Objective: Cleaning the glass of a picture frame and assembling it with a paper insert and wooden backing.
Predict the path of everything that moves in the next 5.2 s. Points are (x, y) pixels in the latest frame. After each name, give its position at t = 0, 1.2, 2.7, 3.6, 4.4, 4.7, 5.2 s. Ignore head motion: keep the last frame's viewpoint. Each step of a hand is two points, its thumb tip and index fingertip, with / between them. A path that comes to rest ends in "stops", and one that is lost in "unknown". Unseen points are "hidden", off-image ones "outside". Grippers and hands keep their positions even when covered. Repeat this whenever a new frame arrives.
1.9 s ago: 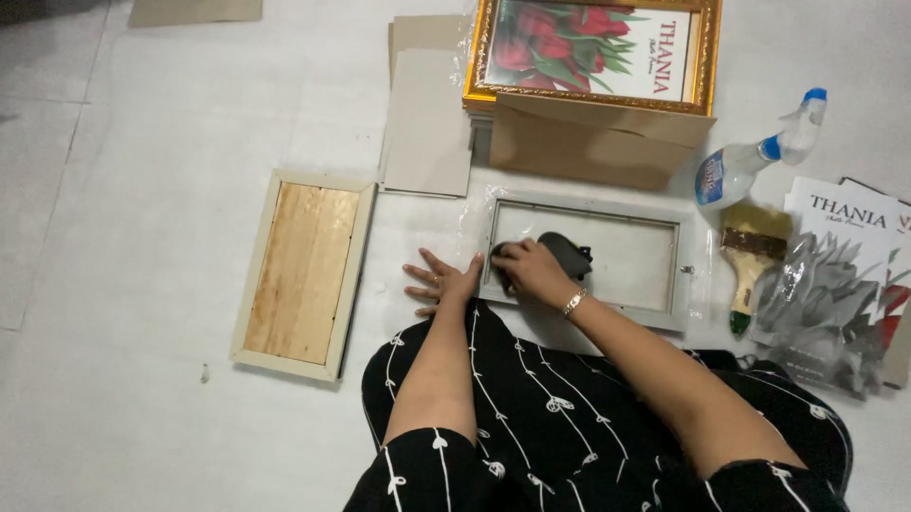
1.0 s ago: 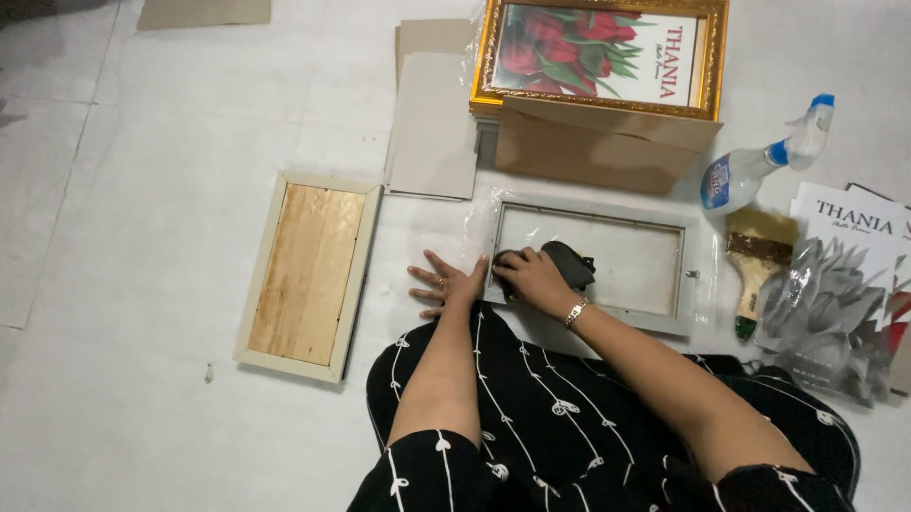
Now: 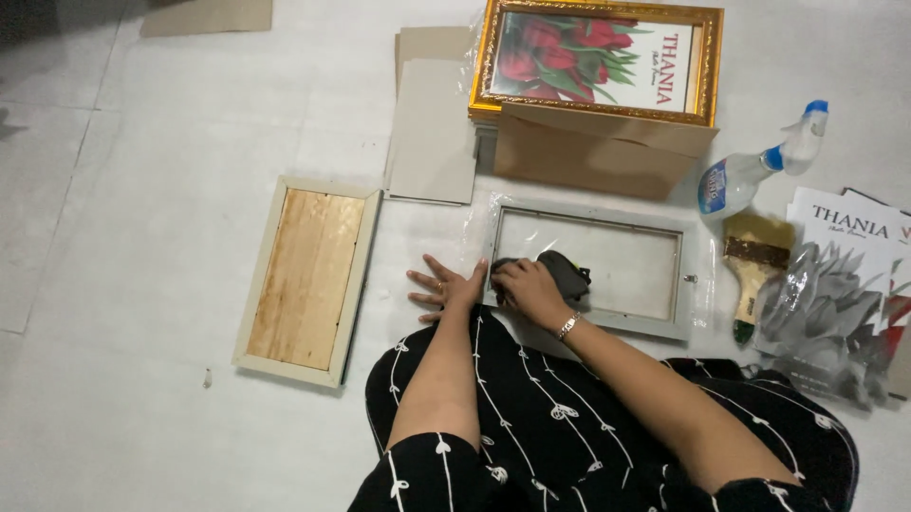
dark grey and yellow cleaning cloth: (552, 277) (611, 241) (654, 254) (660, 267) (660, 267) (657, 309) (658, 269)
right hand: (504, 291)/(498, 279) (576, 232)/(566, 220) (618, 238)/(612, 219) (635, 253)/(636, 232) (646, 250)/(662, 244) (647, 294)/(658, 291) (650, 243)/(656, 242)

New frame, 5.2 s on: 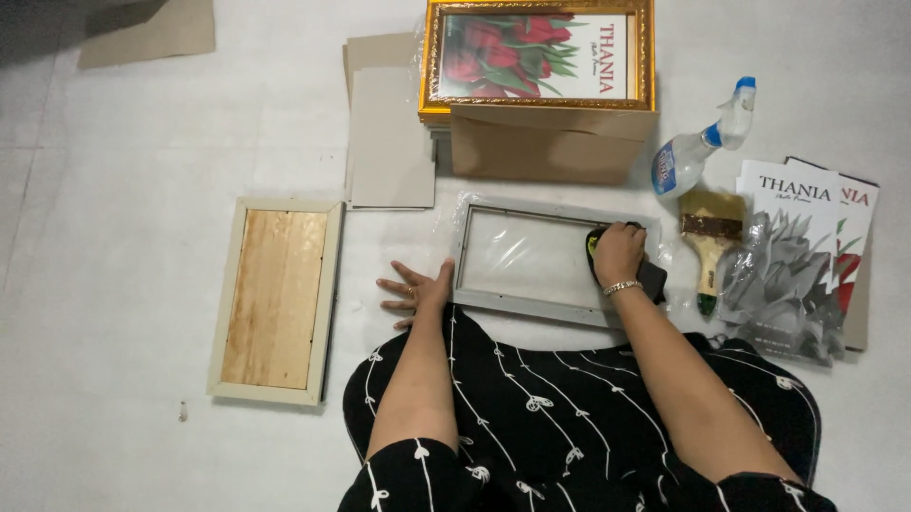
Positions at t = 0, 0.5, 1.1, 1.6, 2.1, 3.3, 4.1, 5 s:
dark grey and yellow cleaning cloth: (622, 257) (615, 261) (614, 260) (597, 285) (582, 248) (525, 246) (509, 245) (508, 255)
right hand: (612, 234)/(618, 232) (600, 246)/(615, 243) (608, 236)/(618, 229) (583, 309)/(573, 280) (570, 247)/(564, 223) (514, 247)/(506, 229) (495, 242)/(480, 227) (491, 248)/(479, 243)

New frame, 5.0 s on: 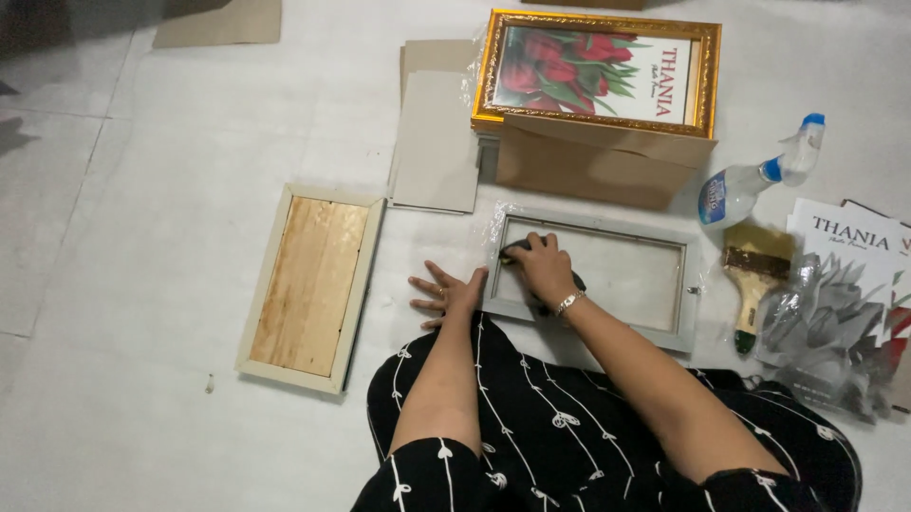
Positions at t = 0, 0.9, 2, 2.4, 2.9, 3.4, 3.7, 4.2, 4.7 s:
dark grey and yellow cleaning cloth: (538, 270) (639, 301) (614, 277) (634, 282) (563, 279) (513, 261) (561, 265) (613, 278) (522, 256)
left hand: (483, 266)/(424, 263) (476, 262)/(423, 256) (496, 278)/(477, 277) (550, 282)/(533, 266) (578, 290)/(554, 245) (527, 264)/(531, 259) (577, 269)/(586, 267) (626, 284)/(640, 283) (531, 258)/(544, 254)
right hand: (522, 262)/(509, 256) (635, 301)/(614, 294) (586, 281)/(576, 257) (634, 266)/(642, 247) (610, 293)/(591, 290) (689, 285)/(702, 275) (680, 288)/(697, 277) (685, 282)/(700, 275) (666, 279)/(686, 271)

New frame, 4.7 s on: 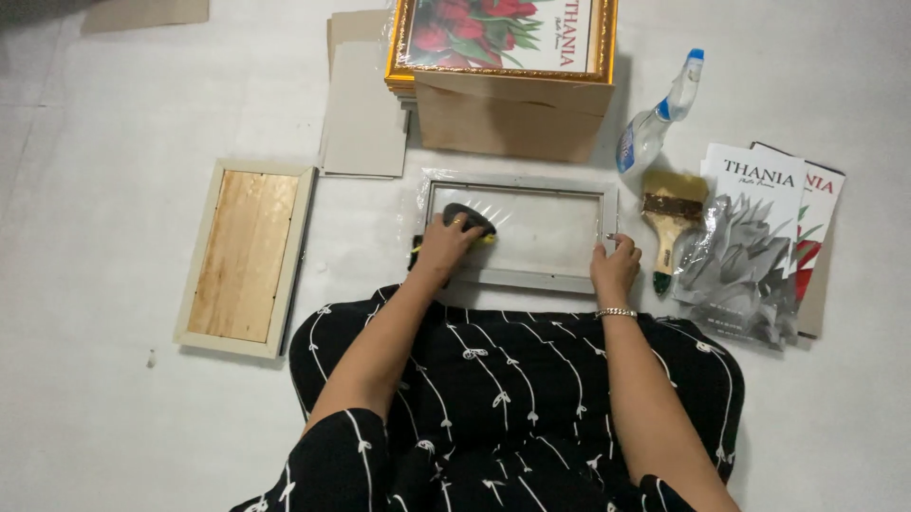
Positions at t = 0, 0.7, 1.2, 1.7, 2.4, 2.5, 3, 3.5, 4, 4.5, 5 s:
dark grey and yellow cleaning cloth: (458, 233) (455, 228) (442, 220) (502, 238) (458, 240) (435, 239) (506, 239) (443, 256) (523, 237) (559, 238) (449, 235)
left hand: (467, 235)/(479, 230) (467, 219)/(465, 209) (459, 220)/(464, 197) (528, 223)/(525, 203) (467, 245)/(477, 228) (441, 244)/(445, 221) (535, 223)/(529, 211) (451, 253)/(459, 244) (533, 233)/(529, 215) (572, 244)/(576, 219) (458, 233)/(449, 208)

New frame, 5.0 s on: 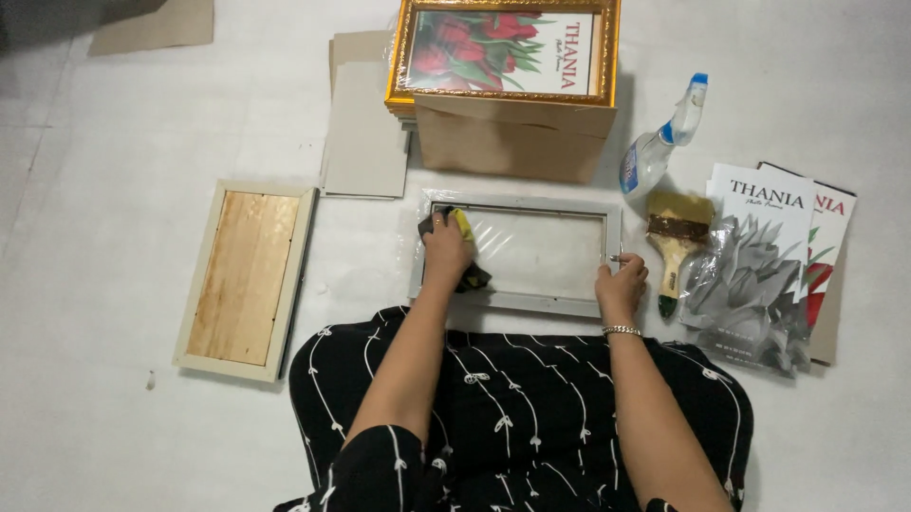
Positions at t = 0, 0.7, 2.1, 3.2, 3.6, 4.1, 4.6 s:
dark grey and yellow cleaning cloth: (453, 246) (494, 252) (480, 265) (455, 253) (450, 253) (573, 267) (439, 266)
left hand: (461, 244)/(453, 218) (501, 239)/(502, 229) (486, 258)/(490, 241) (468, 249)/(472, 246) (453, 251)/(463, 246) (596, 263)/(595, 256) (444, 261)/(451, 248)
right hand: (605, 267)/(623, 259) (622, 259)/(628, 256) (619, 250)/(630, 252) (603, 264)/(619, 241) (612, 257)/(625, 242) (617, 253)/(629, 244) (617, 250)/(628, 242)

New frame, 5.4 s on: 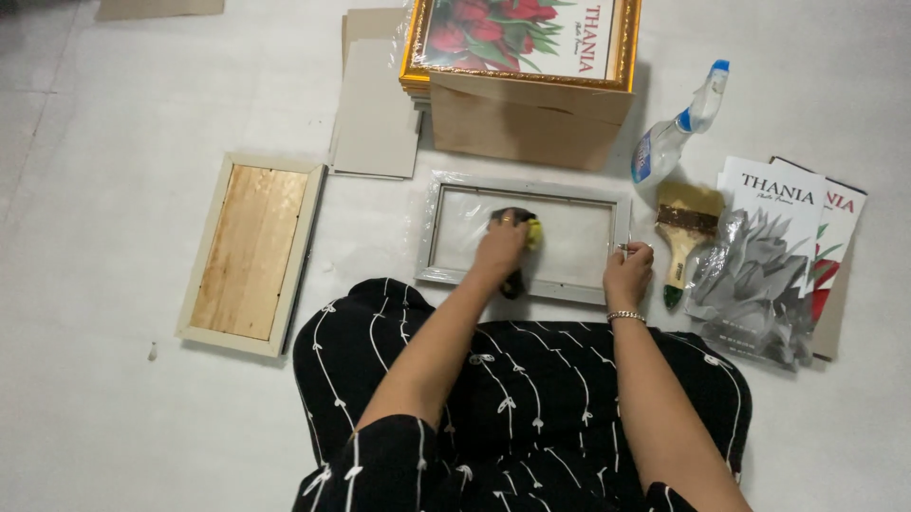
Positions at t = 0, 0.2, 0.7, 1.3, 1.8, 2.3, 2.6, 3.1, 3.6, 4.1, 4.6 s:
dark grey and yellow cleaning cloth: (515, 245) (455, 231) (578, 241) (574, 235) (455, 226) (451, 262) (467, 221) (486, 248) (510, 275) (531, 230) (549, 236)
left hand: (521, 238)/(524, 228) (457, 225)/(459, 212) (594, 229)/(591, 223) (578, 242)/(588, 222) (458, 226)/(458, 204) (459, 267)/(458, 247) (472, 214)/(468, 195) (494, 253)/(505, 229) (522, 280)/(536, 261) (544, 229)/(552, 210) (562, 238)/(571, 226)

